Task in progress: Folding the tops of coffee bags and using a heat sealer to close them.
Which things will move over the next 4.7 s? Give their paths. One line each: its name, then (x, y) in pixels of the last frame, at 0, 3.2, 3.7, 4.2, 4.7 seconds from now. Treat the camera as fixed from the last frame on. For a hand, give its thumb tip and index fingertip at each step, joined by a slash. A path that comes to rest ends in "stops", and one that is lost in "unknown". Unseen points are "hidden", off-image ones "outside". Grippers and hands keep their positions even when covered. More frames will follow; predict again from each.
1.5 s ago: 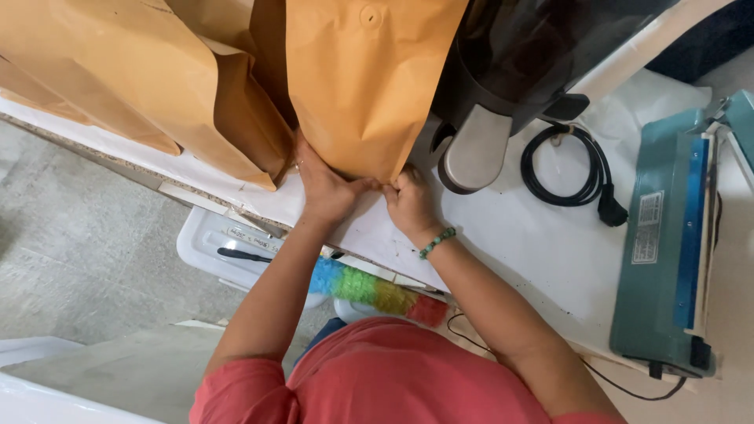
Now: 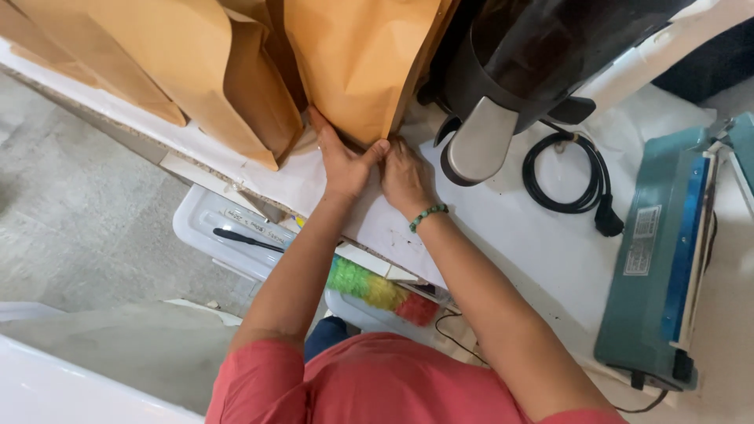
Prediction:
kraft paper coffee bag: (359, 65) hidden hidden hidden (378, 112)
left hand: (389, 139)/(306, 103) outside outside outside outside
right hand: (384, 150)/(383, 149) (226, 361)/(217, 336) outside outside outside

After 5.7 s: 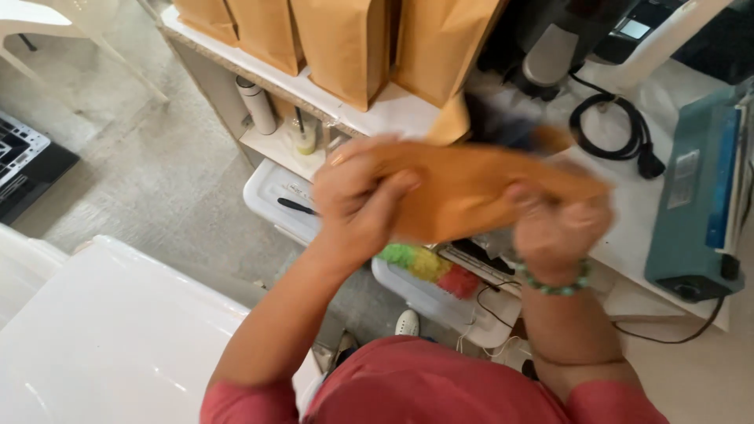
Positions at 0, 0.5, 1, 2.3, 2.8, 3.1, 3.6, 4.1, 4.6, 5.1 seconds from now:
kraft paper coffee bag: (465, 191) (637, 111) (622, 93) (618, 102) (610, 110) (618, 103) (625, 100) (617, 105) stops
left hand: (416, 175)/(411, 170) (600, 91)/(587, 88) (569, 92)/(548, 106) (605, 62)/(604, 55) (600, 70)/(593, 61) (596, 69)/(578, 70) (604, 62)/(592, 60) (604, 61)/(583, 64) (598, 91)/(568, 88) (582, 110)/(557, 103)
right hand: (515, 187)/(526, 193) (659, 126)/(696, 91) (664, 120)/(659, 95) (672, 106)/(676, 88) (665, 106)/(672, 110) (719, 82)/(725, 56) (740, 85)/(722, 73) (685, 80)/(670, 106) (694, 86)/(683, 106) (674, 109)/(659, 119)

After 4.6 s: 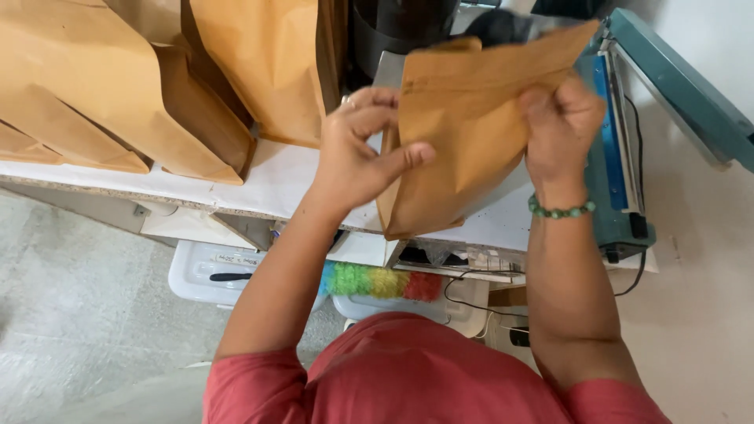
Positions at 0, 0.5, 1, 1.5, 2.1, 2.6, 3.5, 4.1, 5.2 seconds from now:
kraft paper coffee bag: (465, 135) (462, 138) (469, 122) (489, 102) (482, 120) (481, 131) (479, 139) (487, 153) (469, 110)
left hand: (430, 140)/(403, 139) (426, 157)/(399, 157) (430, 129)/(390, 64) (458, 162)/(468, 121) (462, 87)/(444, 77) (447, 92)/(434, 82) (447, 92)/(416, 112) (490, 94)/(499, 82) (424, 68)/(424, 80)
right hand: (523, 102)/(527, 113) (520, 119)/(513, 126) (537, 88)/(531, 100) (490, 157)/(488, 136) (524, 150)/(550, 148) (539, 114)/(546, 142) (529, 110)/(595, 62) (544, 97)/(554, 92) (471, 140)/(554, 67)

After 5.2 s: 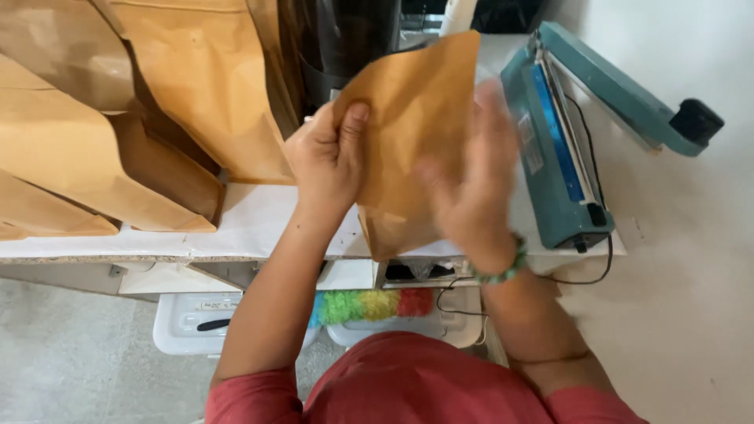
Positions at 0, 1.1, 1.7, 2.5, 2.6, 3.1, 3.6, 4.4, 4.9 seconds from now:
kraft paper coffee bag: (412, 141) (445, 158) (441, 159) (431, 163) (434, 158) (478, 137) (507, 181) (491, 166) (488, 159)
left hand: (364, 110)/(368, 119) (435, 97)/(429, 86) (414, 129)/(415, 112) (420, 120)/(411, 116) (412, 112)/(410, 104) (461, 61)/(473, 68) (547, 98)/(543, 108) (541, 117)/(543, 126) (530, 132)/(534, 129)
right hand: (417, 169)/(476, 97) (490, 118)/(492, 108) (469, 137)/(475, 117) (457, 125)/(475, 122) (464, 125)/(476, 111) (533, 138)/(543, 177) (557, 220)/(546, 247) (548, 186)/(547, 191) (546, 184)/(530, 180)

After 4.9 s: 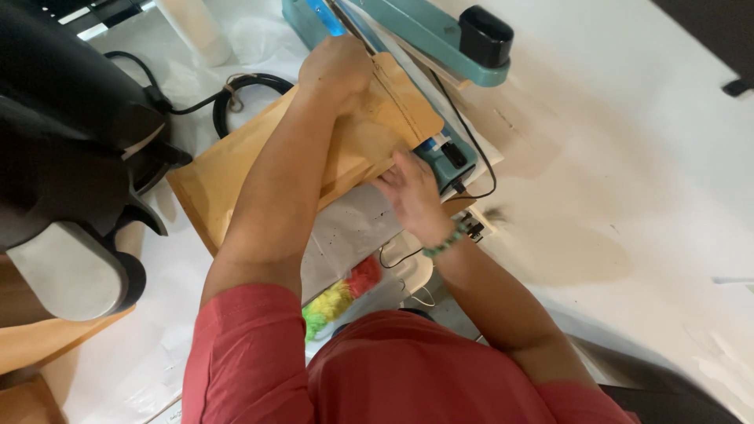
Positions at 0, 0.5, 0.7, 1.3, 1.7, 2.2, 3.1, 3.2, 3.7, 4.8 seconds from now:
teal heat sealer: (401, 71) (399, 74) (398, 74) (398, 81) (397, 82) (383, 84) (382, 87) (381, 87) (375, 89) (371, 92)
left hand: (349, 85)/(352, 77) (355, 66)/(366, 67) (351, 68)/(362, 66) (351, 69)/(364, 65) (350, 68)/(361, 67) (353, 74)/(363, 72) stops
right hand: (395, 150)/(380, 147) (466, 24)/(489, 27) (435, 50)/(474, 81) (432, 72)/(470, 97) (431, 79)/(469, 104) (438, 71)/(476, 99) (431, 96)/(460, 126) (431, 97)/(460, 126) (434, 93)/(463, 123) (439, 93)/(463, 125)

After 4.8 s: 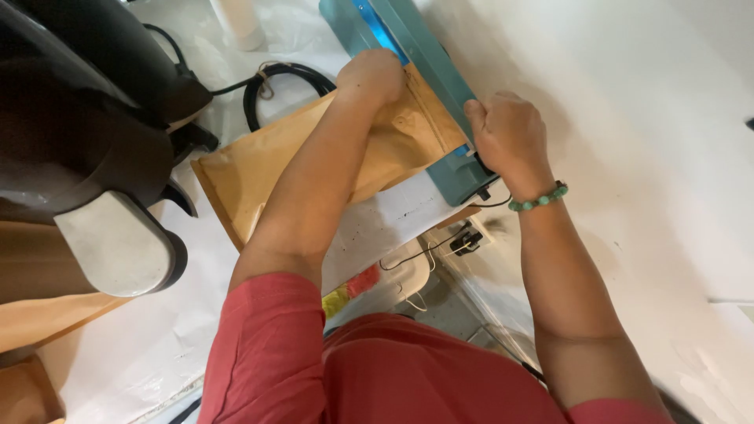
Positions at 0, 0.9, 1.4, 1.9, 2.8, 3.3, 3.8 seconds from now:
kraft paper coffee bag: (348, 155) (346, 155) (359, 161) (253, 227) (305, 206) (327, 201) (346, 165)
teal heat sealer: (424, 91) (466, 139) stops
left hand: (383, 76)/(391, 76) (390, 72)/(386, 88) (332, 31)/(338, 53) (155, 136)/(144, 150) (213, 135)/(226, 117) (296, 93)/(296, 114) (371, 81)/(371, 92)
right hand: (472, 99)/(492, 132) (534, 159)/(554, 126) (477, 120)/(483, 110) unknown

